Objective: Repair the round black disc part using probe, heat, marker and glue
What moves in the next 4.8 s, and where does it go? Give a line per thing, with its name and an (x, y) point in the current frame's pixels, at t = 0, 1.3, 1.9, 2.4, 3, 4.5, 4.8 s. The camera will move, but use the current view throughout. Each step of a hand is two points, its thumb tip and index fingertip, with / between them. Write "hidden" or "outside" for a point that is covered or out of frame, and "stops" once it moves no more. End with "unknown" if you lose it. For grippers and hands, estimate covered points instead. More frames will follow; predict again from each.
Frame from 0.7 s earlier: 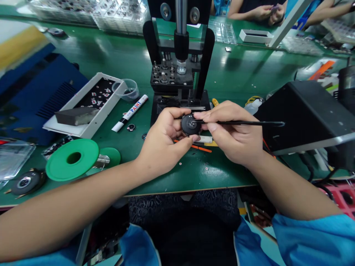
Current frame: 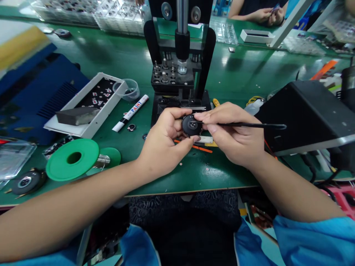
thin black tweezer-like probe: (242, 125) (241, 121) (241, 121) (240, 122) (237, 122) (237, 110) (220, 111)
left hand: (199, 139)/(189, 115) (199, 138)/(189, 113) (199, 137)/(185, 115) (199, 137)/(184, 116) (196, 136)/(185, 116) (197, 136)/(188, 110) (199, 138)/(192, 106)
right hand: (207, 126)/(201, 126) (207, 124)/(203, 125) (209, 122)/(204, 124) (211, 122)/(204, 126) (211, 122)/(203, 128) (225, 110)/(220, 116) (206, 116)/(205, 118)

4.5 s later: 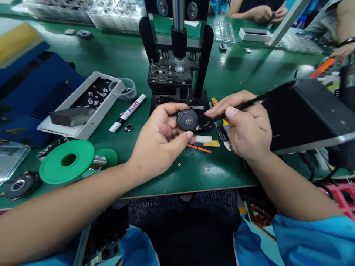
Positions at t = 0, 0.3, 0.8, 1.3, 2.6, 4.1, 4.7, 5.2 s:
round black disc part: (187, 120) (190, 121) (194, 129) (195, 131) (192, 129) (186, 131) stops
thin black tweezer-like probe: (236, 110) (218, 111) (209, 115) (209, 115) (207, 115) (208, 94) (208, 130) (208, 131)
left hand: (196, 137)/(186, 110) (198, 138)/(190, 106) (198, 143)/(201, 113) (198, 144)/(203, 114) (204, 145)/(200, 116) (195, 125)/(195, 123) (195, 126)/(196, 124) (196, 128)/(197, 125)
right hand: (224, 109)/(218, 115) (204, 116)/(203, 118) (198, 131)/(201, 126) (199, 133)/(200, 125) (198, 134)/(198, 126) (211, 103)/(207, 106) (234, 139)/(224, 135) (277, 167)/(282, 150)

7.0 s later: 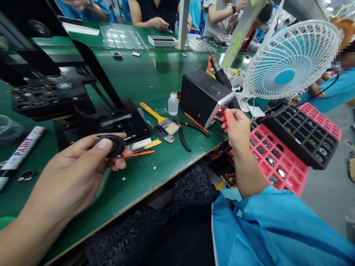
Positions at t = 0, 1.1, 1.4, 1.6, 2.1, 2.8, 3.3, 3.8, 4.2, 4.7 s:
round black disc part: (111, 146) (98, 133) (96, 132) (94, 130) (85, 128) (85, 128) (80, 127) stops
black hot air gun handpiece: (224, 82) (224, 82) (214, 98) (210, 104) (198, 122) (197, 133) (200, 129) stops
left hand: (117, 140)/(124, 136) (77, 128)/(106, 123) (80, 129)/(105, 125) (80, 129)/(100, 124) (74, 125)/(94, 123) (73, 125)/(92, 124) (70, 123)/(90, 127) (66, 124)/(91, 127) stops

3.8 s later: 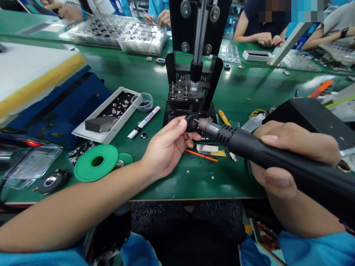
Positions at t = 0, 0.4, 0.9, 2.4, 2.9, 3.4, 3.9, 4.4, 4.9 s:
left hand: (192, 118)/(195, 123) (192, 118)/(196, 124) (193, 119)/(195, 123) (191, 118)/(195, 123) (190, 119)/(194, 123) (191, 118)/(195, 123) (189, 118)/(194, 123) (185, 116)/(195, 126) (187, 115)/(195, 126)
right hand: (267, 173)/(259, 140) (256, 180)/(267, 148) (247, 179)/(259, 148) (276, 181)/(264, 143) (279, 180)/(267, 143) (277, 174)/(264, 138) (282, 184)/(269, 143) (278, 178)/(266, 139) (255, 183)/(271, 140)

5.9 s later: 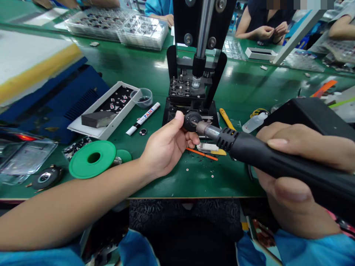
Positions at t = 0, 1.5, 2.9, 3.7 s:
right hand: (282, 192)/(268, 145) (283, 188)/(269, 141) (288, 176)/(276, 142) unknown

